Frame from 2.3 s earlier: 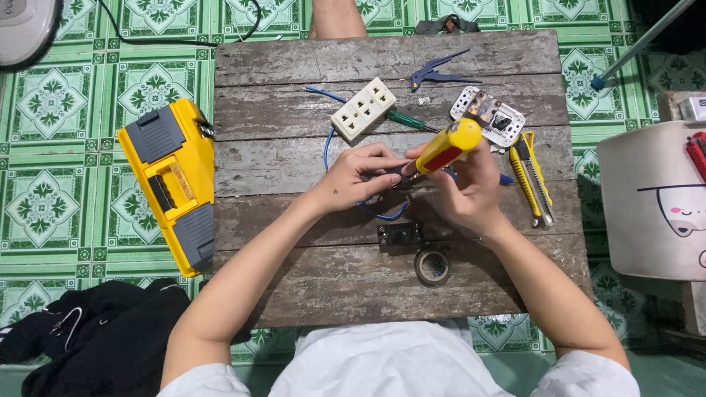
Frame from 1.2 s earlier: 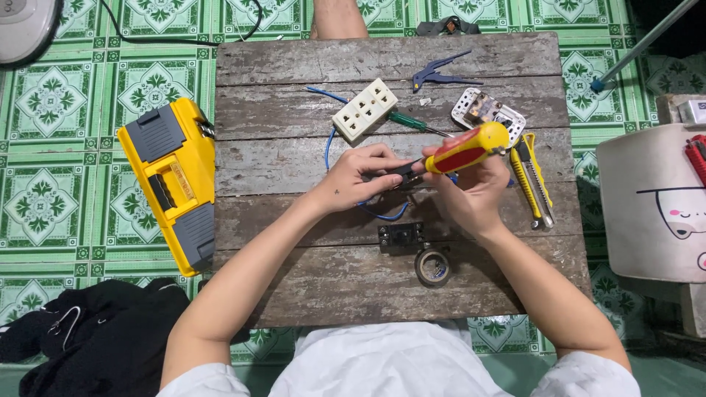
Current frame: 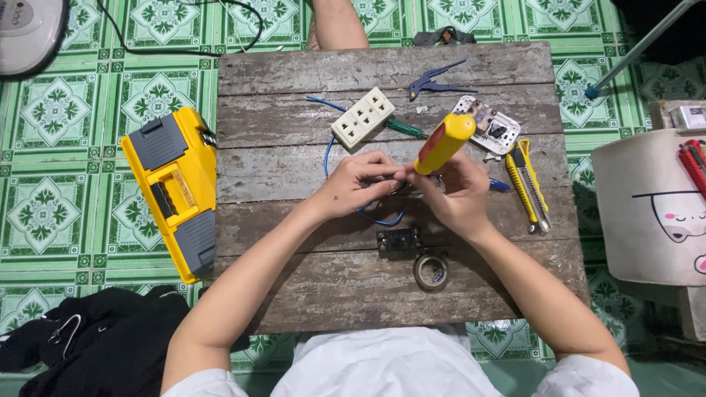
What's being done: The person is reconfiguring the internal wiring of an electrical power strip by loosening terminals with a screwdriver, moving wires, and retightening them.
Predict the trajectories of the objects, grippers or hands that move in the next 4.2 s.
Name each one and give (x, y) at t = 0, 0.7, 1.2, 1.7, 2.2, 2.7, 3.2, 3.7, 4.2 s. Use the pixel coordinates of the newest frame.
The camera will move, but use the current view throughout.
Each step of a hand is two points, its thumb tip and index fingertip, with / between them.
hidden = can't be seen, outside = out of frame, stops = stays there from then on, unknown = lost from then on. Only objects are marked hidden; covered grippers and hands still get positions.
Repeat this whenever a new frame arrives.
yellow and red screwdriver: (437, 151) (422, 156) (425, 152) (426, 144) (437, 145) (441, 172) (443, 161) (439, 152) (443, 150)

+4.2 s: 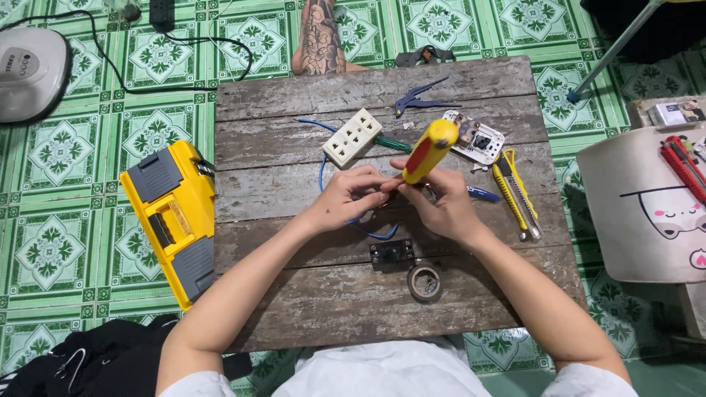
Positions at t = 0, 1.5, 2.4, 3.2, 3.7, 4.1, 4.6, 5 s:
yellow and red screwdriver: (425, 159) (440, 144) (440, 151) (428, 155) (429, 160) (448, 139) (430, 135) (373, 224)
black socket block with brass terminals: (392, 198) (391, 199) (393, 199) (392, 199) (390, 200) (391, 195) (385, 170) (379, 163)
left hand: (386, 196)/(396, 185) (385, 198)/(393, 185) (385, 197)/(393, 186) (384, 197)/(393, 184) (386, 203)/(394, 188) (383, 199)/(392, 187) (360, 167)/(372, 161) (356, 166)/(370, 155)
right hand: (396, 184)/(391, 171) (395, 190)/(398, 168) (398, 184)/(394, 165) (402, 184)/(393, 173) (399, 189)/(390, 180) (408, 180)/(404, 167) (436, 169)/(427, 168) (380, 225)/(407, 222)

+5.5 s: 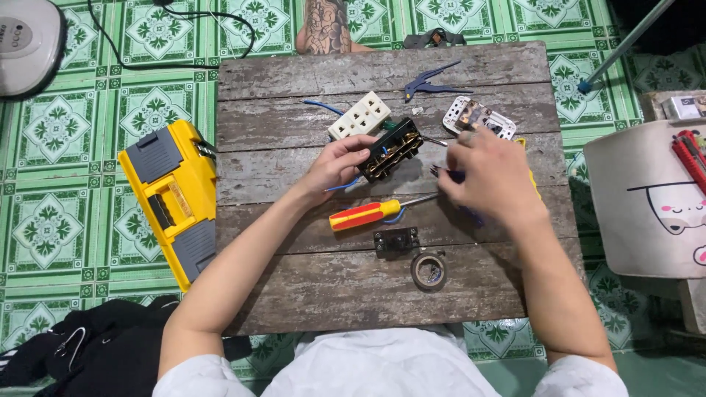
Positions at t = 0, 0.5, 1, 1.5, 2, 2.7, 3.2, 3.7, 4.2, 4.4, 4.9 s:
blue-handled wire cutters: (455, 182) (458, 180) (421, 171) (415, 171) (407, 169) (403, 168) (411, 167) (438, 160) (429, 181) (429, 179) (431, 166)
short blue wire: (343, 186) (352, 188) (347, 186) (353, 191) (351, 190) (354, 191) (357, 191) (361, 191) (359, 189) (362, 193) (362, 196)
left hand: (367, 153)/(378, 141) (375, 159)/(387, 151) (376, 160)/(387, 152) (380, 165)/(390, 154) (380, 164)/(388, 154) (380, 166)/(388, 154) (384, 168)/(390, 154) (381, 161)/(389, 148) (376, 151)/(383, 130) (377, 157)/(384, 131) (377, 162)/(383, 142)
right hand: (438, 169)/(458, 168) (472, 202)/(473, 169) (417, 175)/(428, 153) (419, 171)/(425, 151) (419, 171)/(424, 158) (414, 171)/(421, 154) (424, 164)/(430, 156) (435, 159)/(446, 143) (430, 187)/(437, 165) (430, 187)/(437, 160) (431, 171)/(436, 145)

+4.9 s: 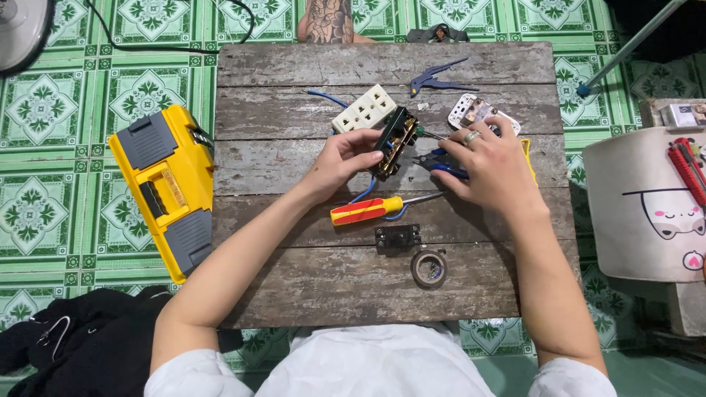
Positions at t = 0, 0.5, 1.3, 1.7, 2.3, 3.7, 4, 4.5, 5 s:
black socket block with brass terminals: (394, 142) (399, 151) (396, 155) (395, 151) (394, 153) (395, 154) (395, 152) (403, 143) (410, 139)
short blue wire: (366, 192) (376, 207) (360, 198) (360, 195) (366, 201) (369, 204) (368, 198) (375, 191) (384, 194)
left hand: (382, 158)/(390, 137) (384, 160)/(393, 152) (385, 160)/(394, 155) (384, 154)/(394, 148) (380, 151)/(387, 146) (382, 150)/(391, 145) (377, 144)/(390, 139) (384, 148)/(395, 136) (386, 153)/(398, 142)
right hand: (435, 169)/(443, 143) (382, 196)/(419, 120) (387, 190)/(417, 123) (389, 183)/(414, 127) (388, 187)/(413, 126) (387, 185)/(414, 129) (385, 185)/(414, 130) (389, 177)/(424, 119) (392, 171)/(437, 114)

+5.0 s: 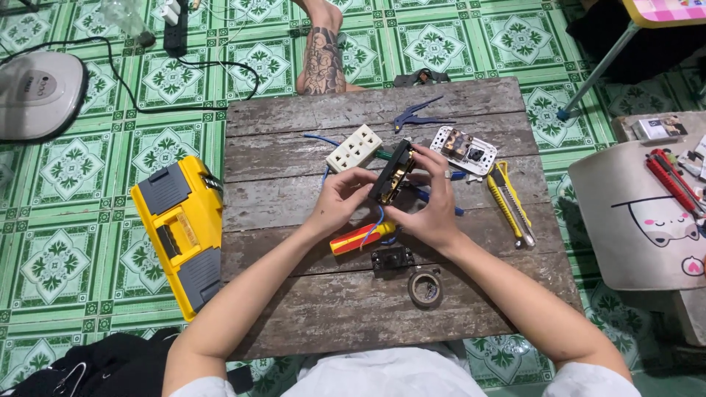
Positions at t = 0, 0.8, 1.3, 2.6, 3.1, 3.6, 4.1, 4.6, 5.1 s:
short blue wire: (374, 224) (354, 210) (350, 217) (385, 166) (386, 167) (387, 166) (377, 167) stops
left hand: (374, 187)/(383, 177) (378, 194)/(379, 185) (380, 197)/(383, 187) (377, 195)/(379, 192) (379, 195)/(383, 200) (379, 200)/(383, 199) (381, 206)/(378, 197) (381, 207)/(377, 186) (380, 205)/(378, 173)

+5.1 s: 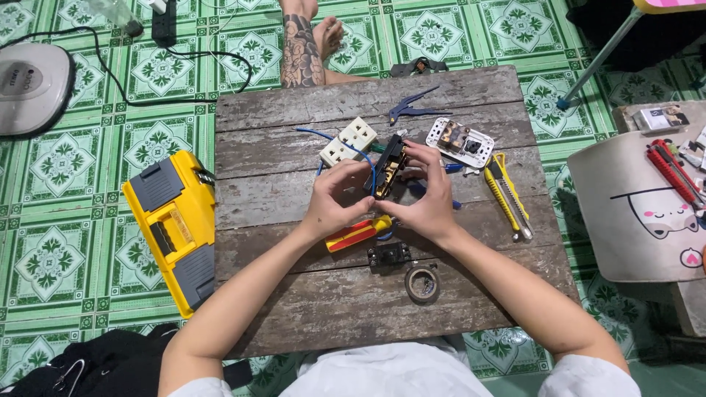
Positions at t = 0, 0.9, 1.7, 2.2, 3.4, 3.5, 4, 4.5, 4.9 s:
short blue wire: (367, 160) (350, 178) (333, 203) (334, 187) (359, 163) (358, 162) (358, 160) stops
left hand: (376, 198)/(374, 165) (372, 197)/(383, 183) (376, 189)/(376, 164) (369, 197)/(372, 163) (372, 197)/(373, 165) (373, 200)/(374, 167) (367, 197)/(373, 166) (370, 200)/(372, 160) (375, 207)/(376, 155)
right hand: (372, 200)/(403, 146) (375, 196)/(406, 146) (379, 190)/(417, 143) (386, 188)/(402, 153) (381, 188)/(409, 152) (379, 190)/(406, 153) (377, 193)/(405, 153) stops

